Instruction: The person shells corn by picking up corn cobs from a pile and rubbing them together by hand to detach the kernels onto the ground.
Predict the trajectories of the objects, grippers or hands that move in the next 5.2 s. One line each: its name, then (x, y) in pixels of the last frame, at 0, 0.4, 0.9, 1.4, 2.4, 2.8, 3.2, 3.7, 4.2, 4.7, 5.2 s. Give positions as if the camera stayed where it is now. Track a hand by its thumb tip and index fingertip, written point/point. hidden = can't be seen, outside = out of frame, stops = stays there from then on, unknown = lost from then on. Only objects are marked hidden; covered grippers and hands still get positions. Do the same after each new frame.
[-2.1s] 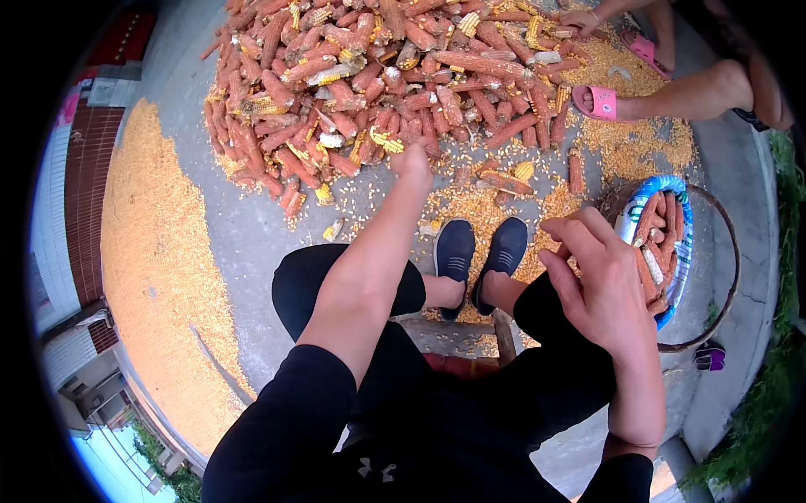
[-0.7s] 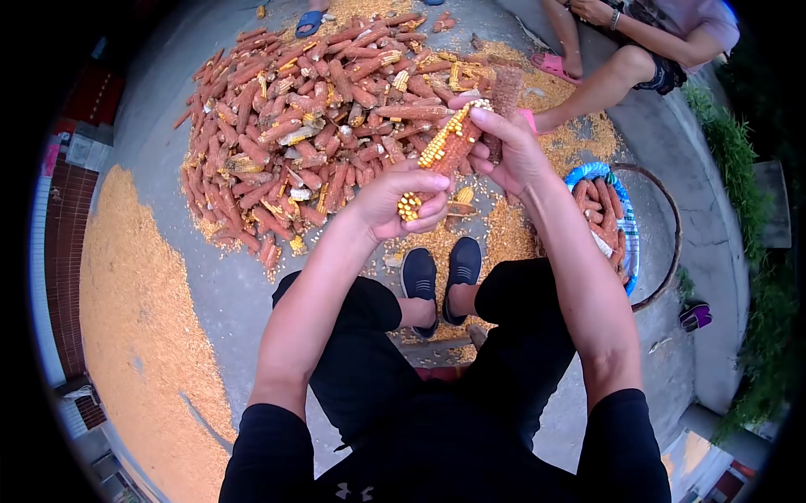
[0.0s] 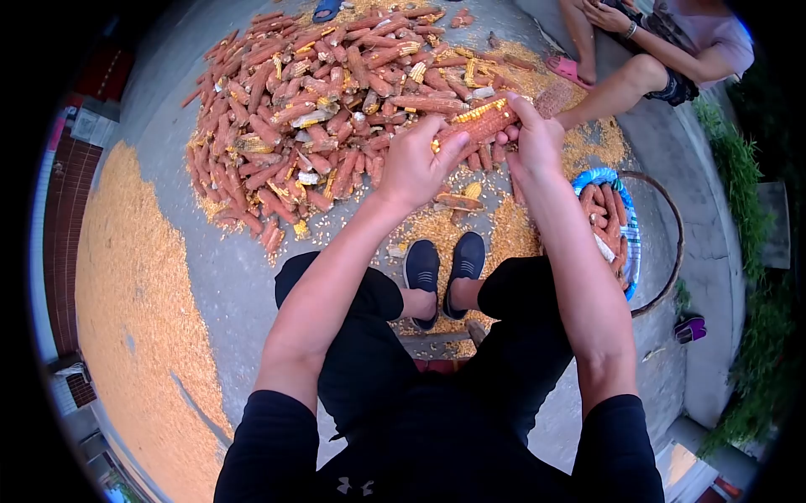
red corn cob with patches of yellow kernels: (472, 127) (459, 140) (471, 121) (475, 119) (459, 133) (459, 151) (455, 148) (429, 134) (427, 126) (449, 130) (450, 132)
short dark brown bare cob: (547, 106) (532, 104) (549, 105) (552, 109) (517, 105) (520, 104) (505, 110) (490, 119) (502, 134) (495, 132) (488, 129)
left hand: (461, 135)/(444, 136) (438, 130)/(448, 147) (450, 129)/(447, 118) (426, 114)/(448, 115) (468, 145)/(470, 146) (445, 128)/(480, 156) (469, 154)/(469, 161) (466, 148)/(457, 141) (450, 151)/(447, 134) (476, 170)/(467, 151) (476, 174)/(469, 163)
right hand: (513, 92)/(508, 110) (496, 97)/(493, 107) (516, 91)/(519, 98) (525, 92)/(524, 98) (483, 110)/(475, 97) (488, 115)/(478, 97) (482, 112)/(476, 108) (494, 98)/(467, 109) (485, 112)/(481, 108) (442, 136)/(483, 115) (439, 132)/(468, 117)

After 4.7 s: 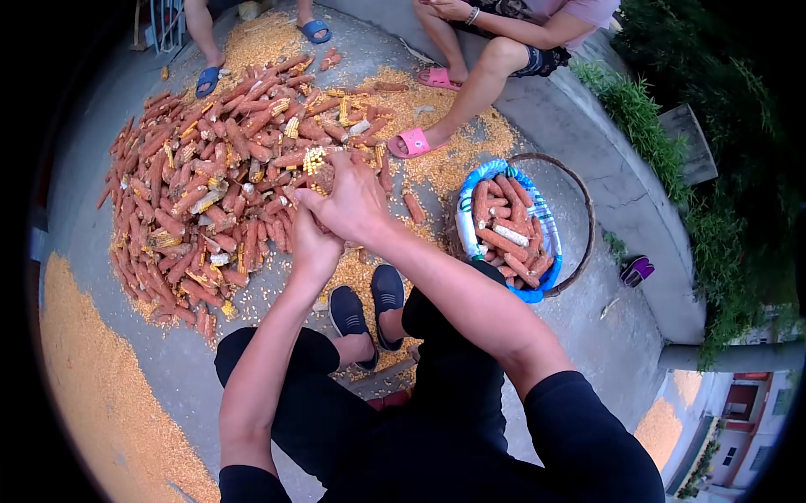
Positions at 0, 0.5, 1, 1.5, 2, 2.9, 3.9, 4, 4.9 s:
red corn cob with patches of yellow kernels: (312, 186) (310, 189) (311, 201) (312, 193) (315, 209) (306, 219) (319, 219) (319, 214) (312, 204)
short dark brown bare cob: (351, 174) (342, 175) (334, 176) (324, 174) (344, 171) (345, 187) (353, 180) stops
left hand: (346, 214)/(335, 199) (344, 220)/(335, 212) (340, 214)/(336, 210) (327, 216)/(310, 197) (337, 232)/(337, 220) (326, 209)/(334, 214) (337, 222)/(345, 196) (331, 220)/(338, 195) (325, 208)/(326, 183)
right hand: (303, 196)/(338, 162) (297, 194)/(323, 170) (308, 185)/(318, 160) (288, 183)/(314, 164) (309, 178)/(317, 160) (309, 179)/(308, 172) (331, 142)/(324, 156) (336, 136)/(327, 154) (335, 134)/(325, 146)

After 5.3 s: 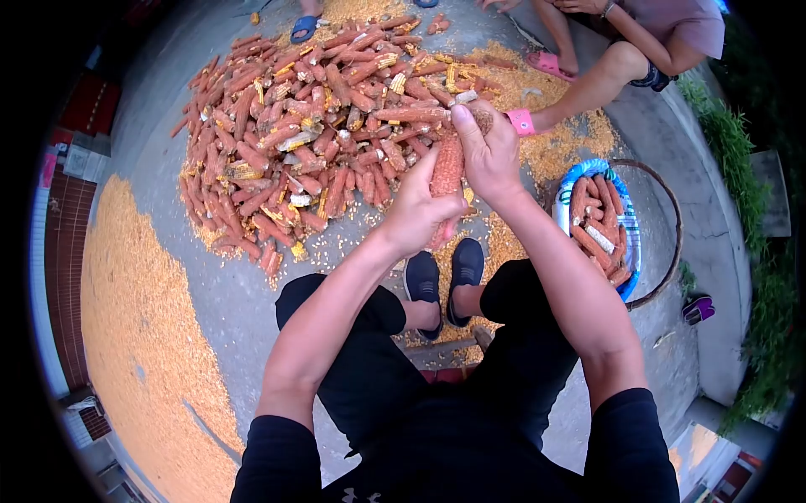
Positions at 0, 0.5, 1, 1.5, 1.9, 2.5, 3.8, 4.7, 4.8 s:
red corn cob with patches of yellow kernels: (446, 172) (433, 166) (434, 164) (423, 173) (429, 159) (426, 156) (401, 193) (390, 179) (383, 172)
short dark brown bare cob: (482, 128) (477, 150) (477, 154) (477, 158) (481, 159) (481, 160) (458, 162) (450, 156) (473, 167)
left hand: (464, 200)/(468, 167) (451, 185)/(456, 165) (446, 166)/(441, 145) (433, 177)/(455, 174) (443, 169)/(432, 150) (443, 166)/(441, 154) (403, 171)/(429, 180) (392, 140)/(414, 150) (384, 131)/(398, 146)
right hand: (453, 109)/(457, 105) (477, 89)/(456, 100) (437, 120)/(448, 111) (457, 111)/(439, 116) (457, 121)/(442, 121) (460, 124)/(448, 115) (434, 127)/(424, 119) (443, 152)/(434, 139) (432, 159)/(426, 144)

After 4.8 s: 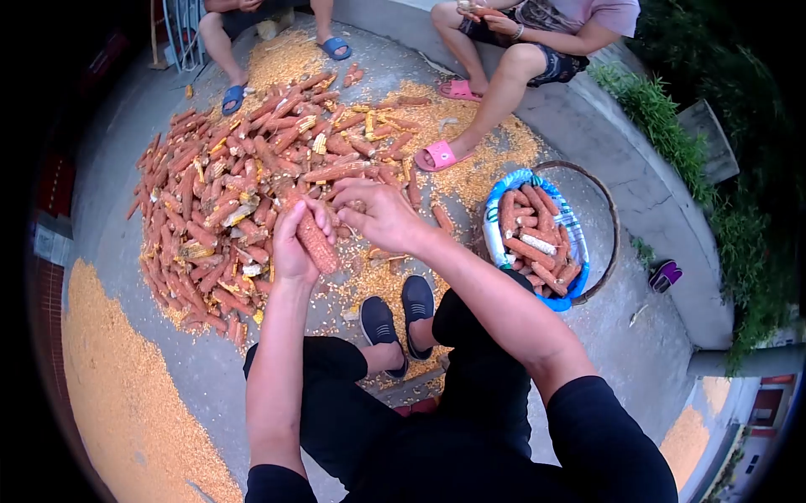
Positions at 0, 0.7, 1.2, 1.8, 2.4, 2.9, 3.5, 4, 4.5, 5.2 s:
red corn cob with patches of yellow kernels: (311, 234) (353, 196) (548, 207) (544, 204) hidden hidden hidden hidden hidden hidden
short dark brown bare cob: (384, 213) (511, 243) (565, 258) (570, 251) hidden hidden hidden hidden hidden (434, 212)
long bare red corn cob: hidden hidden hidden hidden (202, 234) (202, 234) (202, 234) (201, 233) (197, 228) (220, 230)
long red cob with a strip of yellow kernels: hidden hidden hidden hidden hidden hidden hidden hidden (219, 223) (236, 230)
left hand: (299, 200)/(314, 211) (326, 156)/(359, 160) (318, 250)/(324, 251) (340, 341)/(344, 344) (345, 357)/(349, 360) (225, 308)/(224, 315) (205, 250)/(203, 260) (217, 226)/(220, 229) (214, 236)/(212, 244) (235, 233)/(240, 234)
right hand: (344, 216)/(338, 204) (380, 213)/(376, 207) (567, 220)/(563, 230) (561, 258)/(559, 260) (471, 222)/(471, 208) (459, 232)/(459, 227) (437, 215)/(436, 212) (440, 217)/(440, 212) (421, 230)/(419, 222) (419, 216)/(416, 208)

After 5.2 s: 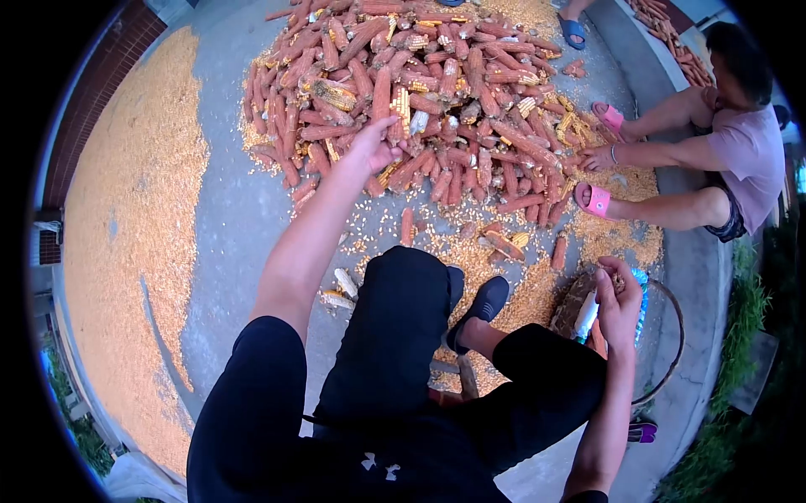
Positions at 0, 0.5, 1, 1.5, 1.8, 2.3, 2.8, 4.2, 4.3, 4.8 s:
short dark brown bare cob: (613, 284) (637, 293) (680, 296) (679, 362) (679, 355) (678, 344) (672, 274) (623, 272) (625, 268) (640, 267)
long bare red corn cob: (382, 99) (598, 139) (626, 268) (674, 323) (641, 373) hidden hidden hidden hidden hidden
long red cob with a strip of yellow kernels: (399, 114) (613, 189) (620, 236) (621, 262) (630, 243) (658, 261) (629, 226) (625, 227) (623, 224) (644, 247)
left hand: (398, 117)/(398, 120) (575, 222)/(586, 195) (584, 272)/(610, 244) (609, 261)/(616, 240) (618, 245)/(616, 238) (632, 285)/(650, 273) (608, 221)/(622, 245) (614, 263)/(612, 241) (609, 269)/(613, 235) (600, 284)/(624, 250)
right hand: (601, 276)/(601, 264) (659, 251)/(646, 233) (670, 280)/(670, 260) (681, 345)/(683, 338) (642, 385)/(638, 383) (697, 337)/(699, 317) (692, 256)/(683, 240) (653, 243)/(625, 233) (654, 244)/(625, 233) (667, 250)/(649, 228)

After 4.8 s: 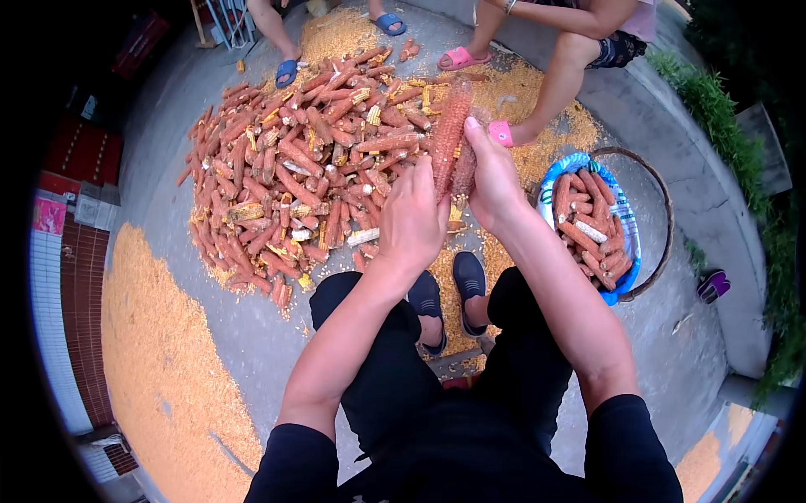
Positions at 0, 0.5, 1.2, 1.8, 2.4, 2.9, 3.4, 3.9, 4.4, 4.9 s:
short dark brown bare cob: (469, 153) (479, 139) (471, 142) (469, 138) (485, 123) (467, 158) (461, 140) (458, 166) (450, 148) (457, 142)
long red cob with a strip of yellow kernels: (448, 138) (453, 151) (446, 159) (438, 155) (453, 171) (436, 155) (439, 163) (427, 154) (427, 157) (438, 160)
left hand: (443, 196)/(427, 157) (443, 203)/(433, 163) (437, 206)/(427, 184) (454, 199)/(451, 187) (462, 223)/(468, 202) (441, 206)/(427, 166) (460, 212)/(457, 185) (440, 208)/(437, 162) (441, 220)/(448, 192) (433, 172)/(452, 186)
right hand: (472, 120)/(449, 121) (461, 130)/(450, 136) (449, 134)/(446, 132) (448, 123)/(441, 122) (464, 114)/(457, 124) (458, 121)/(438, 134) (438, 132)/(438, 128) (454, 119)/(424, 132) (430, 142)/(425, 143) (438, 136)/(435, 130)

